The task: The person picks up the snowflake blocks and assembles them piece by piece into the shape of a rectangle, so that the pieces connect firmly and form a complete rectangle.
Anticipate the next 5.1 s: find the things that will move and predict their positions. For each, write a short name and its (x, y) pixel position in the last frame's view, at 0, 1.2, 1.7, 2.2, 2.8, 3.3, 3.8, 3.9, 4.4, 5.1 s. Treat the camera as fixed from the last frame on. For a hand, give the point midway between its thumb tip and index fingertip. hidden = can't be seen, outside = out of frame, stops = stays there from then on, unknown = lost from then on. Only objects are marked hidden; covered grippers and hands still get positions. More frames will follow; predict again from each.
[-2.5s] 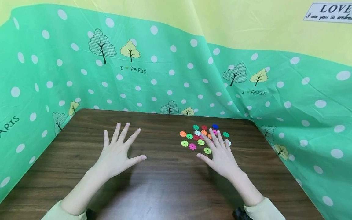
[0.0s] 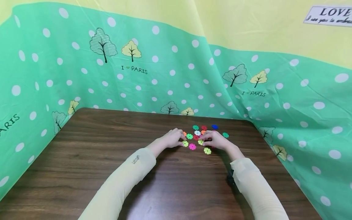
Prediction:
yellow snowflake block: (185, 144) (182, 147) (179, 149) (169, 143) (163, 138) (159, 136) (161, 136) (161, 136) (163, 139) (163, 141)
yellow snowflake block: (201, 142) (201, 143) (202, 141) (203, 140) (196, 132) (187, 131) (176, 133) (175, 134) (171, 138) (171, 141)
left hand: (191, 144) (187, 146) (185, 147) (176, 142) (168, 137) (163, 135) (165, 134) (165, 134) (167, 137) (168, 138)
right hand: (206, 143) (207, 145) (206, 143) (207, 141) (200, 133) (190, 132) (181, 134) (180, 135) (176, 139) (176, 142)

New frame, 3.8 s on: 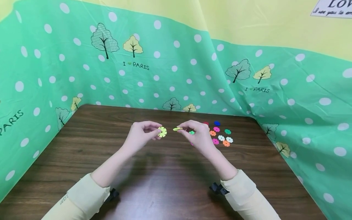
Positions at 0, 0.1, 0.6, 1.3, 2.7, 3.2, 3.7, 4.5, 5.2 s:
yellow snowflake block: (162, 132) (163, 132) (165, 135) (165, 137) (161, 143) (162, 143) (154, 141) (146, 137) (149, 138)
yellow snowflake block: (178, 129) (176, 130) (172, 134) (172, 137) (167, 144) (169, 144) (162, 141) (155, 135) (156, 138)
left hand: (167, 130) (167, 130) (168, 133) (170, 135) (166, 140) (172, 143) (164, 141) (158, 138) (160, 139)
right hand: (183, 130) (181, 131) (178, 135) (178, 138) (172, 146) (176, 146) (189, 146) (209, 148) (213, 148)

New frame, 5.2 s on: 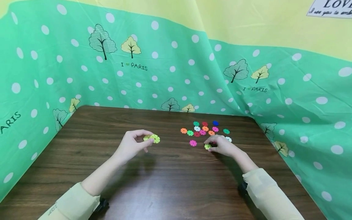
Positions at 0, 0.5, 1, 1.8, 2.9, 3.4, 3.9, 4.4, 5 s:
yellow snowflake block: (147, 139) (146, 139) (146, 138) (146, 136) (152, 135) (153, 134) (153, 137) stops
yellow snowflake block: (155, 139) (154, 139) (154, 138) (155, 136) (161, 135) (163, 134) (162, 137) (162, 141) (162, 141)
yellow snowflake block: (207, 147) (209, 146) (208, 144) (201, 133) (182, 132) (173, 134) (170, 137) (169, 140) (170, 141)
left hand: (159, 140) (159, 140) (159, 140) (160, 137) (167, 136) (168, 135) (169, 139) (171, 141) (170, 142)
right hand: (212, 147) (212, 149) (212, 146) (203, 135) (186, 130) (178, 132) (175, 135) (174, 137) (175, 138)

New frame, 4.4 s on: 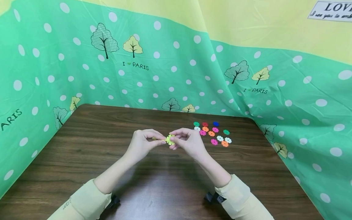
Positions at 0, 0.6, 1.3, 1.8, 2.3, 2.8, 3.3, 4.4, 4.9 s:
pink snowflake block: (193, 143) (193, 143) (193, 143) (193, 143) (193, 143) (193, 143) (194, 142) (192, 141) (191, 135)
left hand: (171, 141) (171, 142) (167, 141) (164, 141) (165, 142) (164, 143) (164, 143) (167, 141) (167, 140)
right hand: (175, 137) (176, 138) (187, 134) (195, 139) (197, 142) (197, 143) (198, 145) (196, 141) (196, 135)

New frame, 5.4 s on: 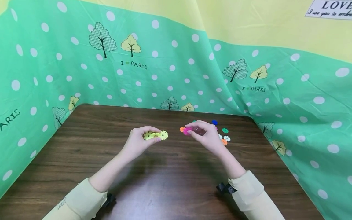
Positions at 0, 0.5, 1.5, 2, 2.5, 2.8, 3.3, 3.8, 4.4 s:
pink snowflake block: (188, 131) (182, 132) (175, 133) (175, 135) (174, 135) (174, 134) (173, 135) (170, 136) (168, 135)
right hand: (192, 131) (187, 131) (180, 134) (180, 136) (178, 136) (179, 136) (179, 136) (188, 129) (201, 129)

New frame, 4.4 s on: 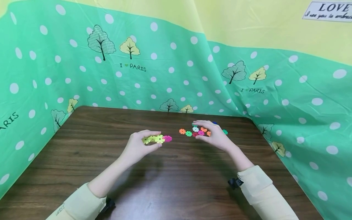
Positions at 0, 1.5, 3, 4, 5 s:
pink snowflake block: hidden (213, 142) (208, 132) (195, 127) (179, 134)
right hand: (200, 131) (217, 142) (212, 134) (199, 126) (184, 131)

